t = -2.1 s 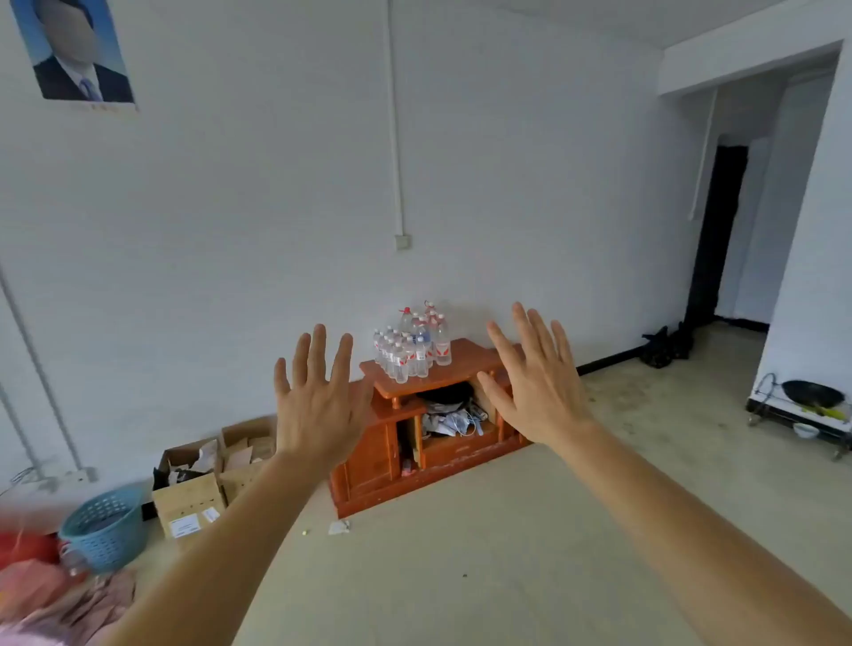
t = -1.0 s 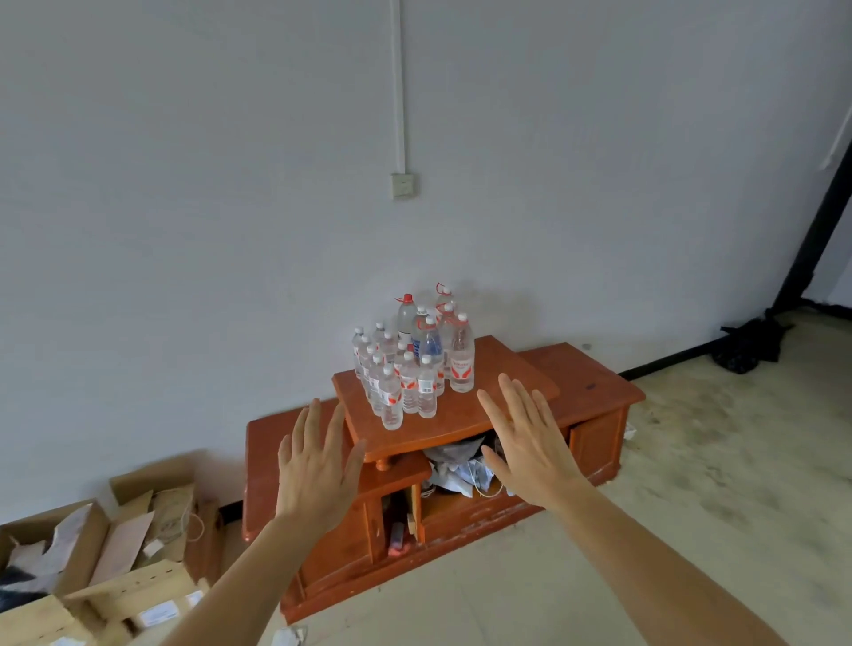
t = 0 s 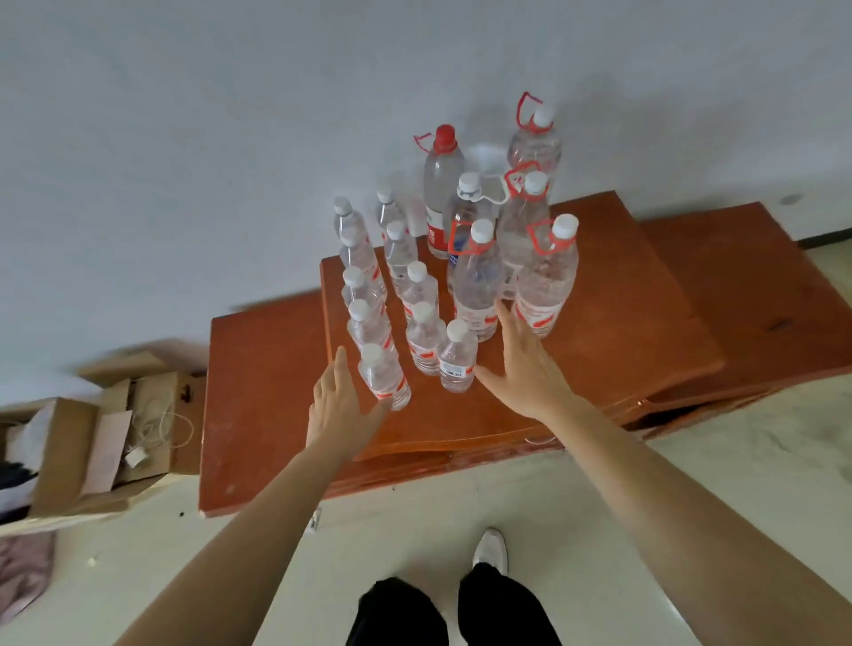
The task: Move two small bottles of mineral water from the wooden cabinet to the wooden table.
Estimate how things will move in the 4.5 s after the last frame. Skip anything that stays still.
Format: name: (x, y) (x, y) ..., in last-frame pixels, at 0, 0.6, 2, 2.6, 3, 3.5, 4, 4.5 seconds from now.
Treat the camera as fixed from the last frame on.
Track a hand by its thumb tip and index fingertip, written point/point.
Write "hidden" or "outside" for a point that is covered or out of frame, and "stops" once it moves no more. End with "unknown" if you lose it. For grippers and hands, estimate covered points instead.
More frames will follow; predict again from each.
small water bottle with white cap: (386, 378) (388, 383) outside hidden hidden hidden hidden hidden
small water bottle with white cap: (458, 357) (458, 354) (252, 475) hidden hidden hidden hidden hidden
left hand: (394, 394)/(338, 348) (403, 386)/(372, 365) outside unknown
right hand: (467, 365)/(494, 298) (435, 364)/(462, 328) (227, 534)/(226, 446) unknown

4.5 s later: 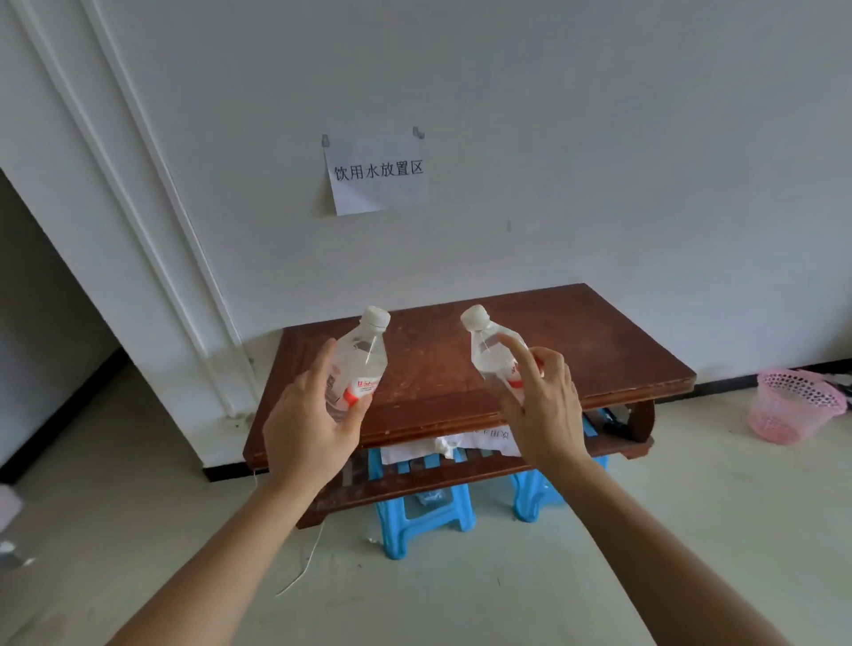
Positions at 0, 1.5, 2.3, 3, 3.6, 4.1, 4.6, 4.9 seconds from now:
small water bottle with white cap: (355, 366) (349, 308) (352, 312) (352, 312) hidden hidden hidden hidden
small water bottle with white cap: (497, 354) (372, 285) (361, 265) hidden hidden hidden hidden hidden
left hand: (370, 397)/(331, 343) (348, 296)/(339, 285) (312, 253)/(307, 242) (53, 283)/outside unknown
right hand: (493, 376)/(506, 337) (371, 293)/(384, 282) (377, 240)/(384, 223) (133, 253)/(125, 240) unknown

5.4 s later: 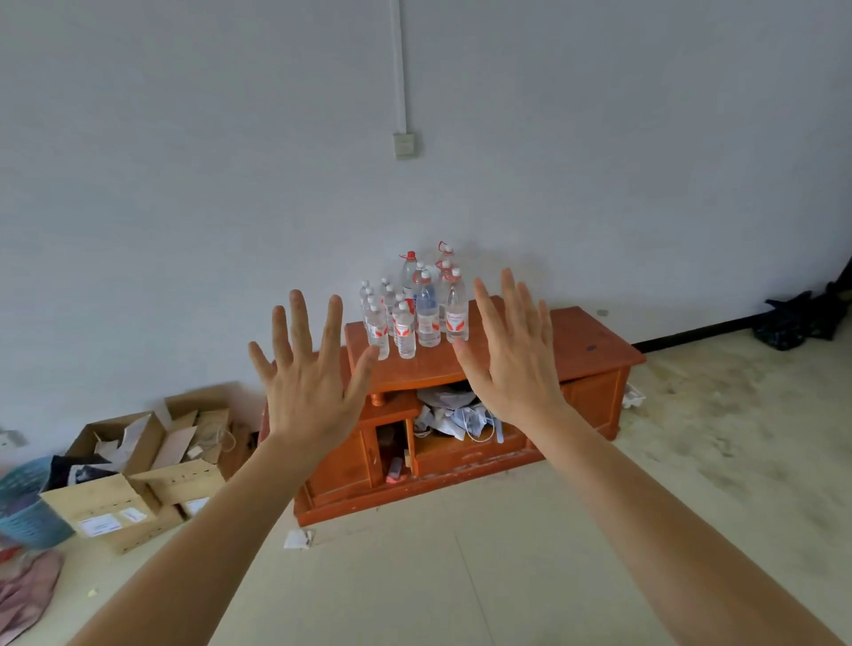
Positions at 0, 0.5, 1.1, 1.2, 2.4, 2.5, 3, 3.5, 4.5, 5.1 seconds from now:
small water bottle with white cap: (377, 332) (377, 332) (377, 332) (377, 332) (359, 316) (352, 293) (280, 215) (77, 333) hidden hidden
small water bottle with white cap: (405, 329) (405, 329) (405, 329) (405, 329) (395, 303) (389, 281) (345, 201) (143, 285) hidden hidden
left hand: (369, 348)/(331, 299) (384, 242)/(359, 217) (367, 254)/(353, 242) (371, 263)/(358, 254) (364, 312)/(350, 305) (358, 287)/(343, 284) (294, 214)/(269, 207) (108, 322)/(49, 334) unknown
right hand: (456, 338)/(479, 279) (437, 235)/(447, 204) (395, 252)/(403, 229) (397, 261)/(406, 240) (390, 306)/(401, 289) (384, 283)/(395, 266) (343, 205)/(351, 180) (153, 295)/(134, 255) unknown

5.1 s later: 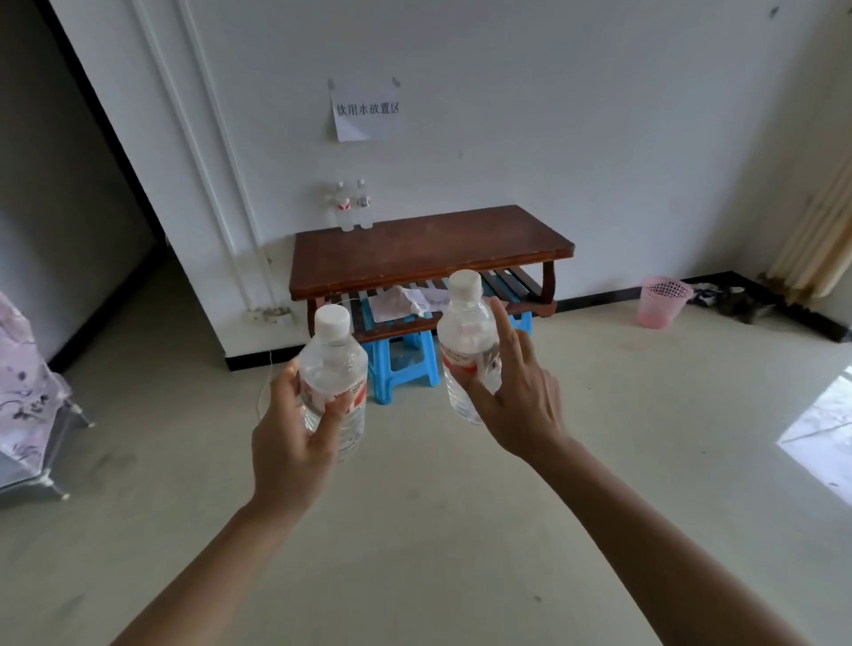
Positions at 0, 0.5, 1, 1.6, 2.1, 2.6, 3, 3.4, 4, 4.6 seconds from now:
small water bottle with white cap: (333, 380) (345, 221) (359, 166) (346, 163) (371, 177) (382, 192) (381, 192) (378, 170) (378, 170) hidden
small water bottle with white cap: (469, 346) (426, 208) (418, 158) (380, 153) (395, 174) (396, 191) (396, 188) (392, 172) (392, 172) hidden
left hand: (346, 392)/(315, 358) (353, 220)/(333, 211) (366, 165)/(346, 159) (350, 167)/(338, 158) (374, 179)/(363, 171) (384, 196)/(373, 191) (381, 198)/(373, 190) (372, 156)/(369, 147) (272, 111)/(256, 92) (140, 164)/(100, 139)
right hand: (453, 367)/(493, 301) (417, 217)/(443, 178) (412, 165)/(427, 139) (378, 160)/(387, 142) (392, 180)/(401, 168) (396, 199)/(400, 185) (398, 197)/(398, 179) (398, 155)/(396, 144) (308, 109)/(306, 93) (158, 156)/(133, 134)

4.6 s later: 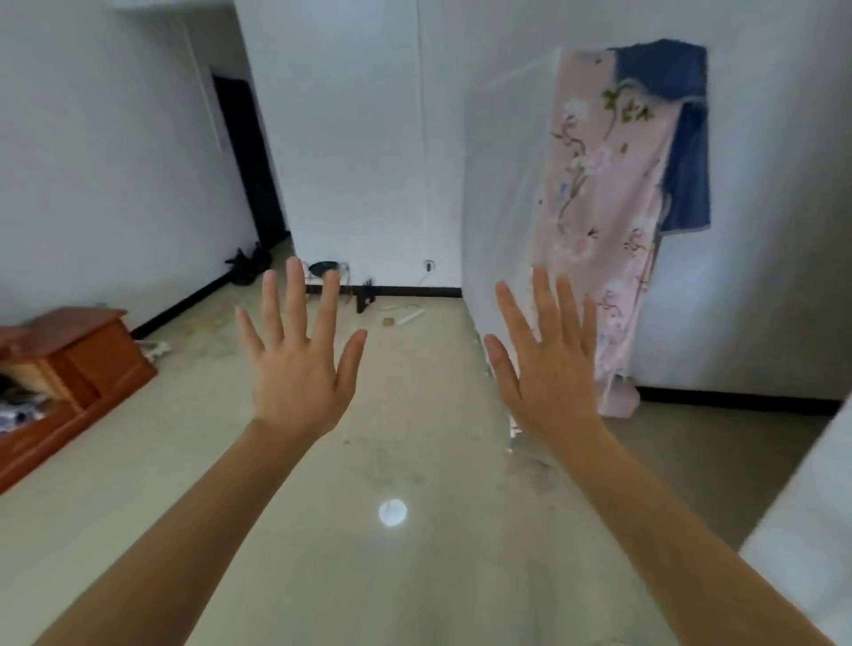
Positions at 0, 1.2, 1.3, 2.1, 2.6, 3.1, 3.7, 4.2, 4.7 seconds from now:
left hand: (356, 332)/(325, 276) outside outside outside outside outside outside outside outside
right hand: (492, 334)/(504, 283) outside outside outside outside outside outside outside outside

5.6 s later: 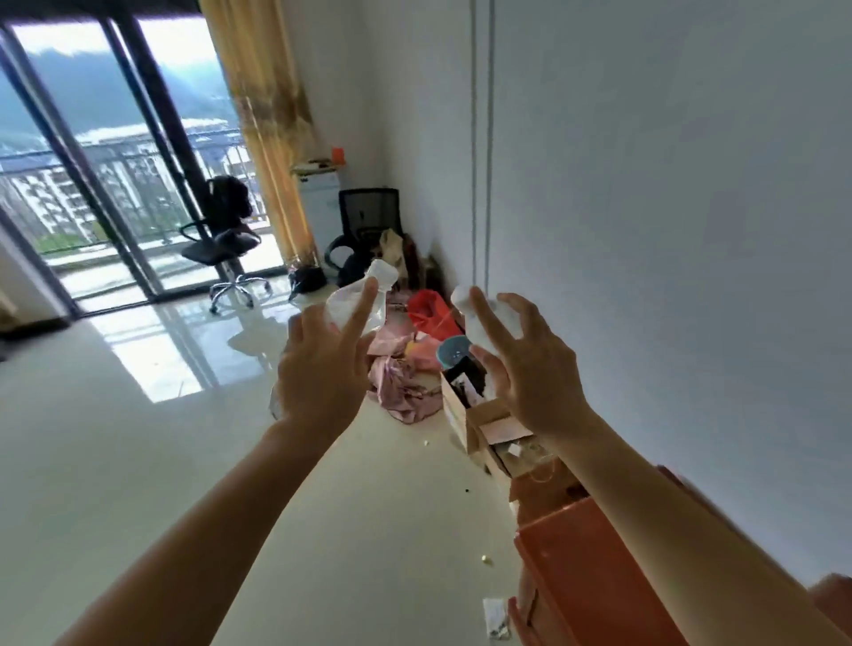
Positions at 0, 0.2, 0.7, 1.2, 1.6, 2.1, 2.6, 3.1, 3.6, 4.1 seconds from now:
small water bottle with white cap: (349, 309) (116, 351) outside outside outside outside outside outside outside outside
small water bottle with white cap: (486, 320) (291, 327) outside outside outside outside outside outside outside outside
left hand: (370, 338)/(366, 279) (140, 372)/(116, 318) outside outside outside outside outside outside outside outside
right hand: (473, 353)/(477, 287) (272, 354)/(255, 293) outside outside outside outside outside outside outside outside

